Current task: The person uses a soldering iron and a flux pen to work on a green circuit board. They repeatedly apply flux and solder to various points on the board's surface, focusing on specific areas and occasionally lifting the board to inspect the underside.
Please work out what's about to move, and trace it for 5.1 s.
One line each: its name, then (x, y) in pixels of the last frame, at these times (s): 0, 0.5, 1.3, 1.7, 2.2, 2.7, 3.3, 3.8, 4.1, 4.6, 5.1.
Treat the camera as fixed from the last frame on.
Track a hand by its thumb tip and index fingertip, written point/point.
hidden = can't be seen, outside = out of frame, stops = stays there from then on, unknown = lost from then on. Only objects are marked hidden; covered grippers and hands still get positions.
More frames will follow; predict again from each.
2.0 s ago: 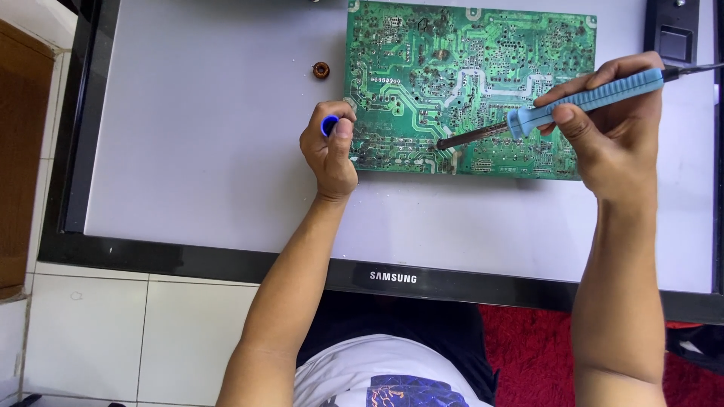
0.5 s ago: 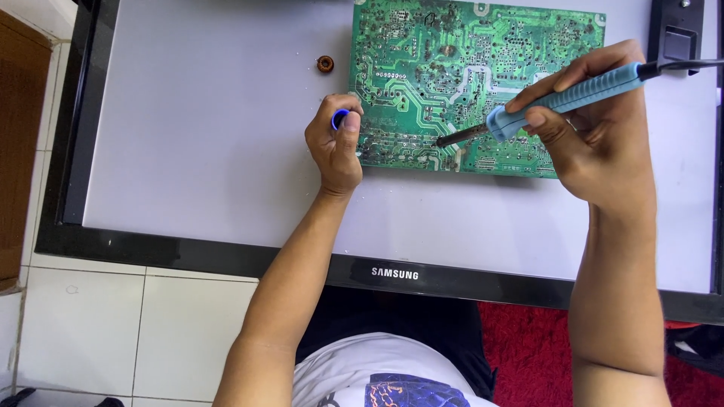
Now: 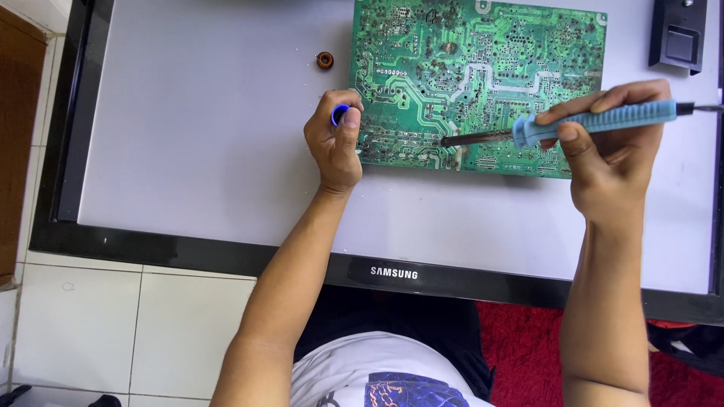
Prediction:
light blue soldering iron: (554, 127) (556, 135) (560, 123) (563, 135) (579, 133) (589, 134) (562, 123) (559, 126) (567, 130) (551, 118) (541, 120)
blue and silver desoldering pump: (342, 115) (342, 114) (325, 88) (405, 98) (419, 100) (451, 101) (280, 84) (312, 92) (314, 78) (251, 89) (322, 115)
left hand: (352, 112)/(362, 114) (352, 111)/(362, 112) (307, 65)/(349, 79) (408, 79)/(430, 99) (426, 84)/(443, 101) (474, 120)/(481, 107) (273, 76)/(302, 80) (287, 75)/(328, 108) (311, 63)/(337, 89) (209, 68)/(249, 85) (291, 80)/(309, 97)
right hand: (561, 123)/(604, 109) (573, 131)/(608, 117) (573, 119)/(609, 103) (582, 130)/(612, 118) (603, 124)/(634, 113) (611, 123)/(645, 113) (587, 114)/(612, 105) (585, 115)/(614, 106) (585, 118)/(628, 111) (559, 94)/(598, 99) (531, 124)/(567, 99)

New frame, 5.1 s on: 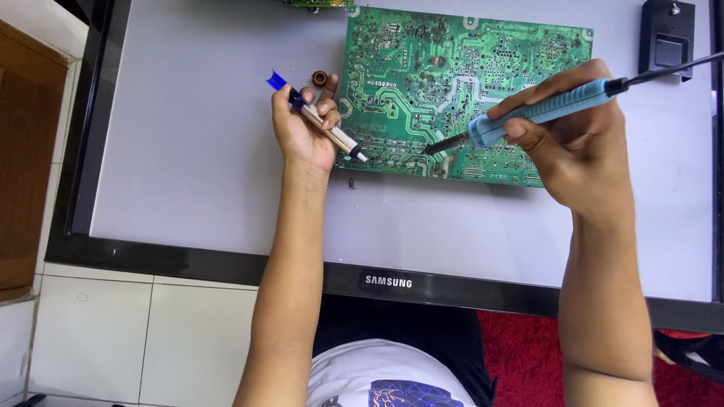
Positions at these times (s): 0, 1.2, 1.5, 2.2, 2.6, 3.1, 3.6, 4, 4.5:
light blue soldering iron: (515, 121) (542, 131) (566, 129) (547, 148) (488, 67) (462, 46) (448, 45) (448, 47) (482, 54)
left hand: (289, 85)/(305, 101) (311, 87)/(316, 105) stops
right hand: (506, 125)/(538, 100) (566, 114)/(592, 112) (604, 115)/(622, 119) (559, 143)/(595, 132) (486, 31)/(517, 18) outside/(466, 3) (440, 9)/(444, 26) (440, 6)/(461, 31) (486, 5)/(501, 3)

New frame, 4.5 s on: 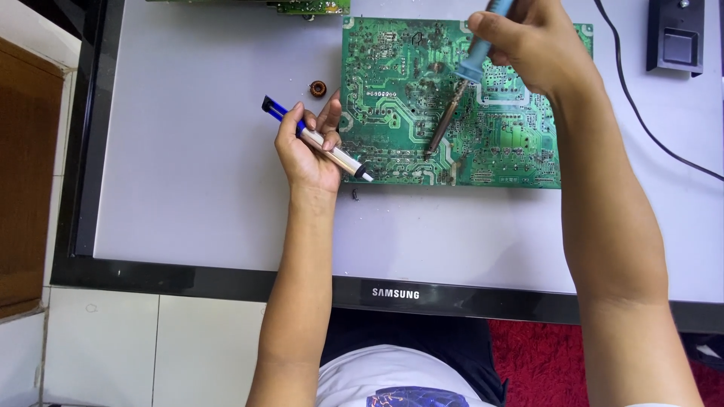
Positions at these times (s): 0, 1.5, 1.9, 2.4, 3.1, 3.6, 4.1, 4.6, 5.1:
light blue soldering iron: (472, 68) (536, 168) (538, 169) (538, 164) (537, 163) (537, 163) (542, 151) (538, 151) (531, 151)
blue and silver desoldering pump: (317, 139) (319, 140) (319, 139) (321, 140) (322, 139) (322, 138) (238, 122) (250, 112) (287, 126)
left hand: (302, 107)/(310, 125) (303, 107)/(311, 127) (304, 107)/(312, 127) (304, 107)/(312, 127) (306, 107)/(314, 127) (306, 107)/(314, 126) (231, 92)/(217, 97) (262, 88)/(238, 76) (261, 123)/(311, 133)
right hand: (473, 20)/(487, 16) (565, 160)/(591, 161) (568, 163)/(592, 160) (571, 155)/(596, 155) (571, 152)/(592, 156) (574, 150)/(593, 157) (580, 140)/(600, 142) (575, 141)/(598, 142) (568, 137)/(586, 145)

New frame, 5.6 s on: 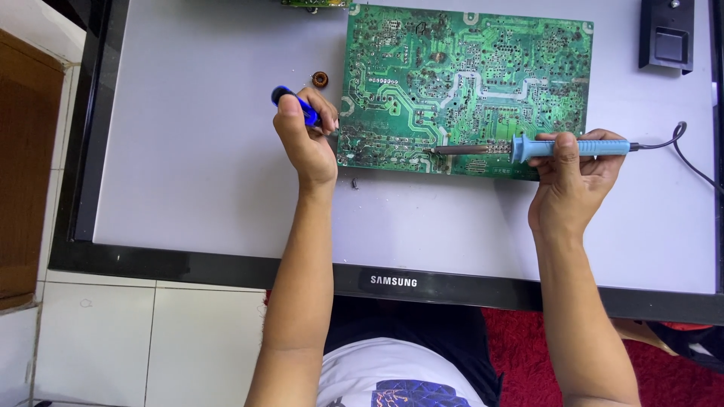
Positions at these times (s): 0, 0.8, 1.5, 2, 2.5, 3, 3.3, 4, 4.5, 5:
light blue soldering iron: (532, 148) (534, 148) (536, 149) (529, 118) (439, 84) (440, 60) (454, 56) (498, 73) (522, 118) (529, 139)
blue and silver desoldering pump: (308, 114) (311, 96) (268, 105) (318, 113) (330, 115) (328, 117) (328, 116) (316, 119) (331, 121) (335, 121)
left hand: (290, 101)/(328, 129) (314, 86)/(338, 90) (260, 94)/(294, 98) (317, 102)/(346, 111) (330, 106)/(355, 117) (331, 107)/(356, 119) (331, 107)/(356, 118) (300, 108)/(340, 119) (320, 107)/(357, 122) (323, 108)/(360, 123)
right hand: (566, 132)/(585, 145) (570, 131)/(591, 143) (573, 130)/(593, 145) (536, 93)/(583, 84) (414, 82)/(443, 47) (427, 9)/(448, 31) (447, 4)/outside (515, 28)/(537, 31) (559, 86)/(572, 98) (572, 116)/(585, 131)

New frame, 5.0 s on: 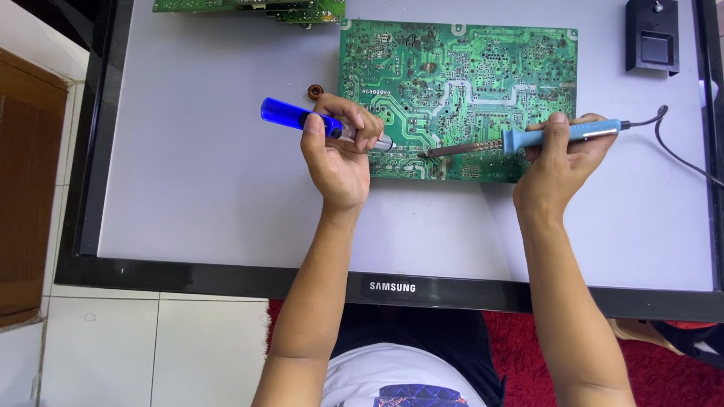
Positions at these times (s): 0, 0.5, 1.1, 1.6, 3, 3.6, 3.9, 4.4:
light blue soldering iron: (523, 139) (521, 144) (521, 145) (526, 145) (530, 144) (522, 140) (528, 142) (489, 127)
blue and silver desoldering pump: (330, 127) (331, 128) (334, 127) (384, 120) (329, 109) (293, 117) (298, 113) (299, 118)
left hand: (318, 115)/(355, 128) (318, 116)/(355, 129) (323, 114)/(359, 127) (388, 112)/(409, 129) (335, 104)/(359, 100) (269, 115)/(312, 129) (280, 110)/(320, 131) (284, 102)/(317, 140)
right hand: (563, 115)/(577, 129) (554, 126)/(576, 131) (556, 128)/(575, 131) (560, 129)/(578, 132) (567, 127)/(584, 131) (553, 123)/(577, 125) (540, 127)/(588, 130) (468, 118)/(515, 100)

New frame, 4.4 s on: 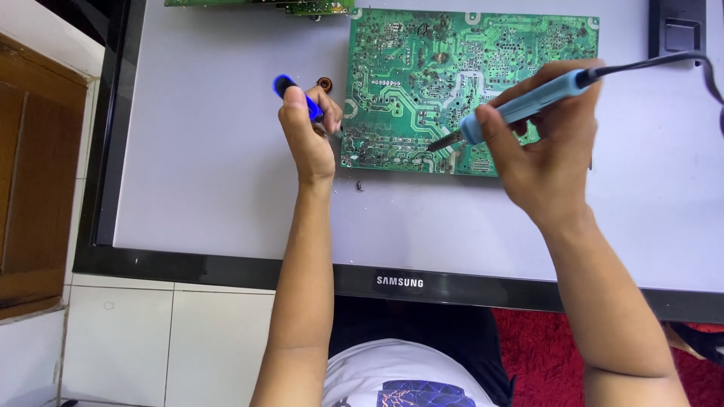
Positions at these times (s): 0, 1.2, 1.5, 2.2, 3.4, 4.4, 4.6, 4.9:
light blue soldering iron: (503, 116) (477, 97) (462, 99) (450, 102) (430, 89) (489, 73) (499, 82) (520, 95)
blue and silver desoldering pump: (310, 107) (314, 110) (316, 106) (315, 109) (319, 106) (315, 105) (295, 109) (320, 111)
left hand: (295, 90)/(328, 130) (317, 101)/(333, 135) (323, 98)/(338, 124) (324, 103)/(335, 127) (328, 98)/(341, 111) (324, 97)/(337, 110) (296, 97)/(310, 108) (318, 97)/(334, 109)
right hand: (482, 107)/(532, 87) (460, 88)/(494, 63) (444, 96)/(470, 72) (429, 106)/(451, 77) (404, 102)/(445, 74) (486, 41)/(515, 27) (504, 46)/(541, 25) (528, 64)/(568, 48)

